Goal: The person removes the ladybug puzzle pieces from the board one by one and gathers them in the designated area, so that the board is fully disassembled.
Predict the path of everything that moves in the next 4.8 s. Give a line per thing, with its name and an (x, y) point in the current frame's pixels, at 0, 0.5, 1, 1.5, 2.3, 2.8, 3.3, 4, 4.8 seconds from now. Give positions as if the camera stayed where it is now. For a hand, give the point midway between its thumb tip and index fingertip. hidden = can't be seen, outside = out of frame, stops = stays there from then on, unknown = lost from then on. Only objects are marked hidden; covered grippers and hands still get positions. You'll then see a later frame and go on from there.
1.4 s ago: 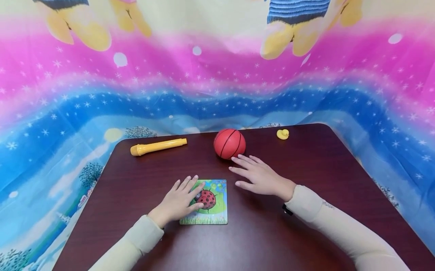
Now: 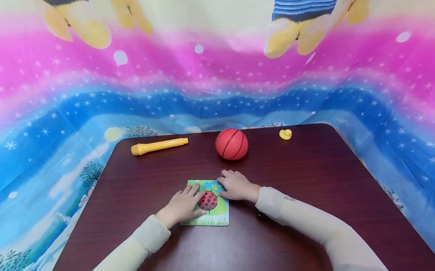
blue and green corner puzzle piece: (219, 187) (219, 187) (219, 187) (219, 187) (219, 187) (219, 187) (220, 186) (222, 185) (298, 167)
right hand: (220, 189) (224, 188) (229, 190) (225, 189) (225, 185) (226, 185) (227, 189) (228, 179) (310, 160)

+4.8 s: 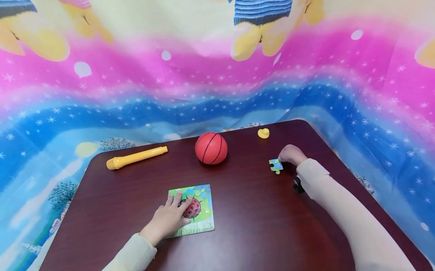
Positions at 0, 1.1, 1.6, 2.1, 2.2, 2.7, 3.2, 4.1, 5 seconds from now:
small red basketball: (211, 148) (211, 148) (200, 136) stops
right hand: (287, 157) (216, 171) (205, 185) (203, 198) (203, 199) (195, 197) (194, 196) (197, 195) (192, 191)

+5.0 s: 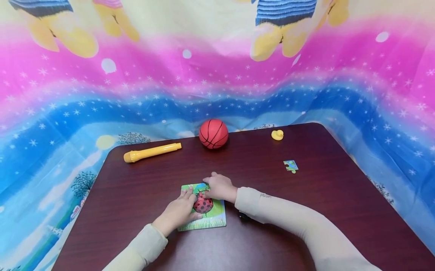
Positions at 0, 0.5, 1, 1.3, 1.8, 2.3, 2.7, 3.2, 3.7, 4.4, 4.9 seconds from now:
blue, green and red edge puzzle piece: (202, 188) (207, 179) (254, 161) (264, 162) stops
left hand: (200, 210) (201, 211) (201, 211) (201, 211) (202, 210) (202, 210) (200, 206) (193, 204) (190, 202) stops
right hand: (205, 189) (214, 178) (257, 157) (268, 160) (270, 161) (271, 161) (259, 157) (248, 161) (239, 165) (216, 177) (202, 191)

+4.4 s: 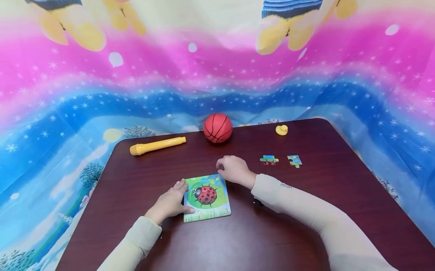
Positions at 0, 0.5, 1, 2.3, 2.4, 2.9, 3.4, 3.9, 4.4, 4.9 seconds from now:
green corner puzzle piece with ladybug eyes: (193, 184) (193, 184) (193, 184) (193, 184) (193, 184) (192, 184) (199, 173) (232, 156) (244, 156) (246, 158)
right hand: (220, 171) (206, 184) (203, 188) (198, 182) (198, 181) (199, 177) (204, 168) (236, 151) (249, 152) (251, 155)

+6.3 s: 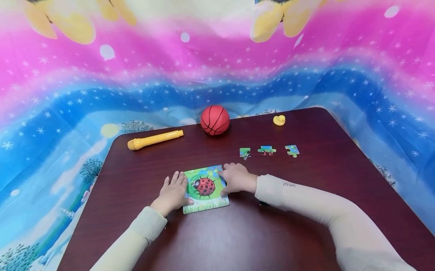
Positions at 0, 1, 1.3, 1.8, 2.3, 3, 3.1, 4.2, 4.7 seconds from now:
red and green edge puzzle piece: (217, 186) (215, 185) (214, 184) (215, 183) (215, 183) (215, 183) (215, 183) (275, 163) (296, 166)
right hand: (221, 184) (220, 188) (221, 184) (221, 183) (221, 182) (221, 182) (220, 182) (280, 158) (302, 161)

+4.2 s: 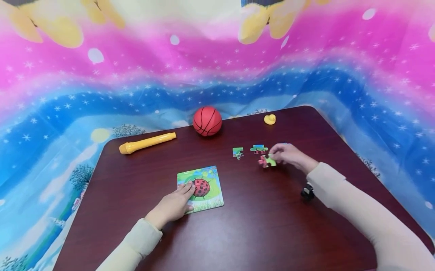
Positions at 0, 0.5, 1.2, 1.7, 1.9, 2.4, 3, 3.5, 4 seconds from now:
red and green edge puzzle piece: (267, 161) (288, 163) stops
right hand: (272, 156) (292, 158) (266, 158) (211, 179) (205, 180) (202, 183) (200, 187) (199, 184) (200, 180)

